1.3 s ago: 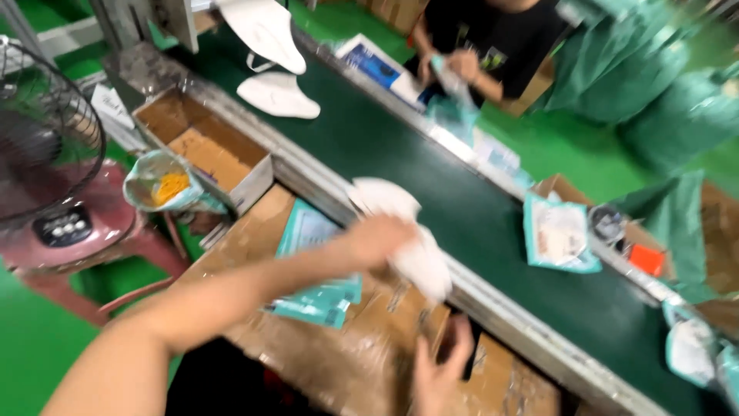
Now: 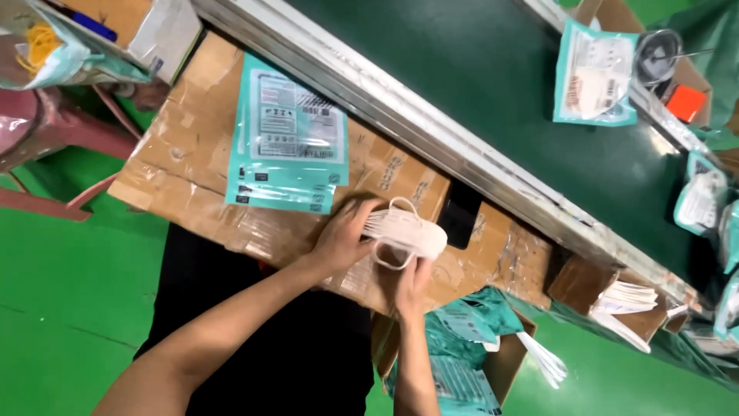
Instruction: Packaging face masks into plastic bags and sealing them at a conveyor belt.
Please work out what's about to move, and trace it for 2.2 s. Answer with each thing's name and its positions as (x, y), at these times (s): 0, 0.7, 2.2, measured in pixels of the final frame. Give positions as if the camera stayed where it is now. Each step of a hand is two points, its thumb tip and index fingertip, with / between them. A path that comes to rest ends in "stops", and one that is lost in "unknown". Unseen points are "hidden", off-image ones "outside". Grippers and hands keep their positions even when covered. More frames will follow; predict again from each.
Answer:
stack of white face masks: (405, 232) (337, 212) (367, 183)
teal printed plastic bag: (289, 136) (290, 132) (359, 178)
left hand: (381, 245)/(381, 204) (315, 177)/(317, 169) (361, 268)/(365, 263)
right hand: (411, 255)/(421, 234) (375, 206)/(378, 195) (381, 225)/(376, 216)

